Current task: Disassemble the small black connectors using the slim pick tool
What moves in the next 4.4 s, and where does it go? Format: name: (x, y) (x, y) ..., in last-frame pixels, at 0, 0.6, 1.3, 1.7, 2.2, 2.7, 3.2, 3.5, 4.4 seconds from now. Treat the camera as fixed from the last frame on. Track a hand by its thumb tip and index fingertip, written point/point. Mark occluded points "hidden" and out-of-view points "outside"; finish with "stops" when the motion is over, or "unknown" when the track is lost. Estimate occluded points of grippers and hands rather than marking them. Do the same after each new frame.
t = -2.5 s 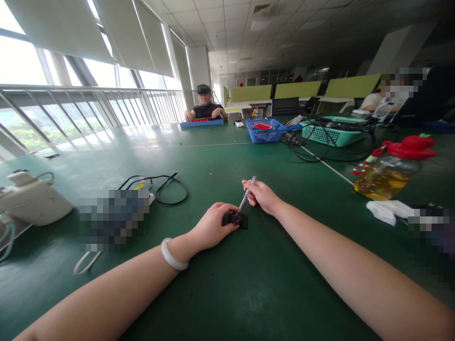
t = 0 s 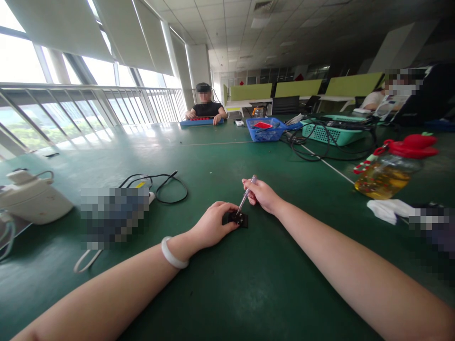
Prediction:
right hand: (248, 186)/(252, 195) (248, 186)/(252, 195) (248, 186)/(251, 195) (248, 187)/(252, 195) (250, 188)/(254, 188) (252, 186)/(254, 179) (249, 188)/(252, 177) (246, 190)/(245, 180) (244, 190)/(249, 190)

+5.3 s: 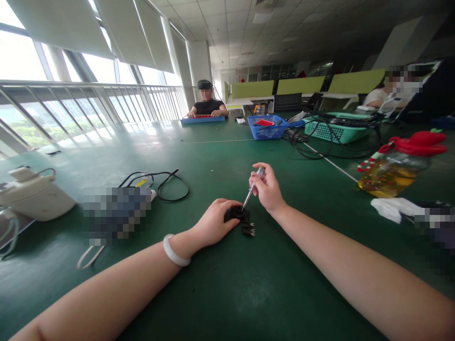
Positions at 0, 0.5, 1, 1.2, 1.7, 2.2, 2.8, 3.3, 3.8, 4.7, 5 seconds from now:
slim silver pick tool: (252, 189) (258, 183) (250, 188) (247, 190) (249, 186) (249, 186) (250, 185) (253, 182) (237, 201) (243, 194) (249, 189)
right hand: (258, 179)/(260, 175) (267, 174)/(271, 171) (254, 185)/(256, 177) (249, 190)/(251, 179) (251, 184)/(254, 175) (250, 181)/(253, 173) (252, 181)/(254, 172) (257, 177)/(259, 169) (236, 214)/(232, 205) (242, 203)/(241, 195) (251, 191)/(253, 182)

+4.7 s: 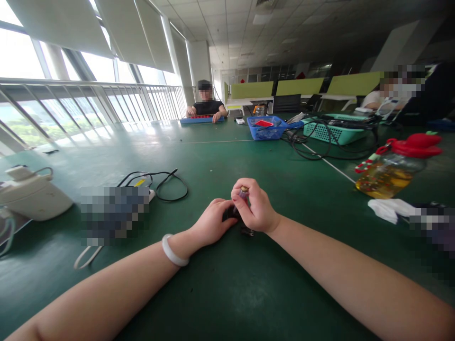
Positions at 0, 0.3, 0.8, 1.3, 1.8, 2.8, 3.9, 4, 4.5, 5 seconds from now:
slim silver pick tool: (242, 194) (248, 189) (247, 190) (246, 185) (246, 188) (252, 184) stops
black connector housing: (231, 213) (235, 213) (235, 212) (234, 210) (234, 209) (235, 210) (228, 208) (229, 209) (224, 204) (236, 206)
small black connector insert with metal pins: (247, 231) (247, 231) (247, 231) (247, 231) (247, 231) (247, 231) (237, 212) (237, 213) (236, 212) hidden
left hand: (241, 226)/(245, 215) (240, 228)/(245, 211) (240, 228)/(245, 212) (242, 224)/(246, 209) (238, 216)/(242, 203) (241, 221)/(249, 211) (239, 218)/(247, 210) (239, 218)/(248, 211) (227, 215)/(234, 199) (244, 219)/(247, 203)
right hand: (240, 203)/(240, 195) (250, 191)/(252, 182) (245, 198)/(245, 191) (245, 190)/(246, 183) (250, 187)/(253, 176) stops

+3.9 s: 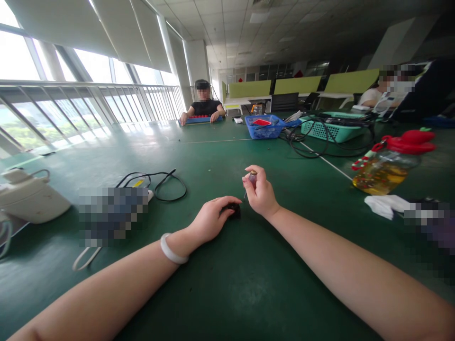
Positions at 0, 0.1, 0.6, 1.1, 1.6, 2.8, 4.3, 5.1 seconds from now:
left hand: (237, 217)/(246, 209) (238, 218)/(247, 210) (226, 214)/(232, 198) (242, 218)/(245, 202) (244, 223)/(247, 205) (240, 221)/(240, 211) stops
right hand: (251, 186)/(251, 177) (251, 186)/(251, 177) (250, 186)/(251, 177) (250, 187)/(251, 177) (250, 187)/(251, 177) (256, 178)/(258, 164) (250, 178)/(247, 163) (254, 175)/(256, 164)

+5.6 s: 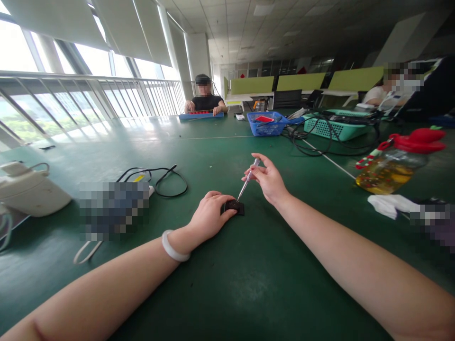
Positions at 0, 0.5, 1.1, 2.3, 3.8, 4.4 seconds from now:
right hand: (256, 173)/(258, 162) (258, 171)/(259, 160) (250, 174)/(248, 160) (255, 174)/(258, 162) (247, 185)/(258, 165) (248, 186)/(259, 169)

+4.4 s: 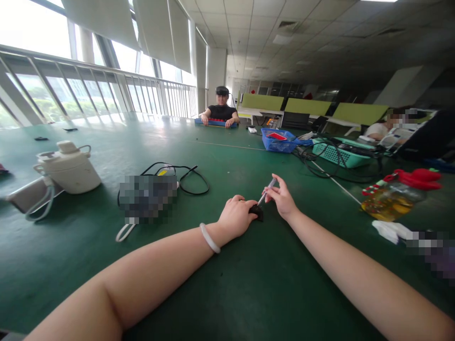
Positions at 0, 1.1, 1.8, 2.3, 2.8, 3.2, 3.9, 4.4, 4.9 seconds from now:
slim silver pick tool: (267, 191) (286, 203) (294, 205) (294, 216) (290, 226) (294, 224) (294, 215) (287, 215) (293, 215)
right hand: (271, 194)/(278, 181) (294, 200)/(287, 210) (299, 202)/(297, 212) (289, 216)/(288, 227) (281, 228)/(281, 236) (287, 224)/(284, 233) (289, 217)/(287, 224) (285, 216)/(285, 222) (293, 214)/(293, 225)

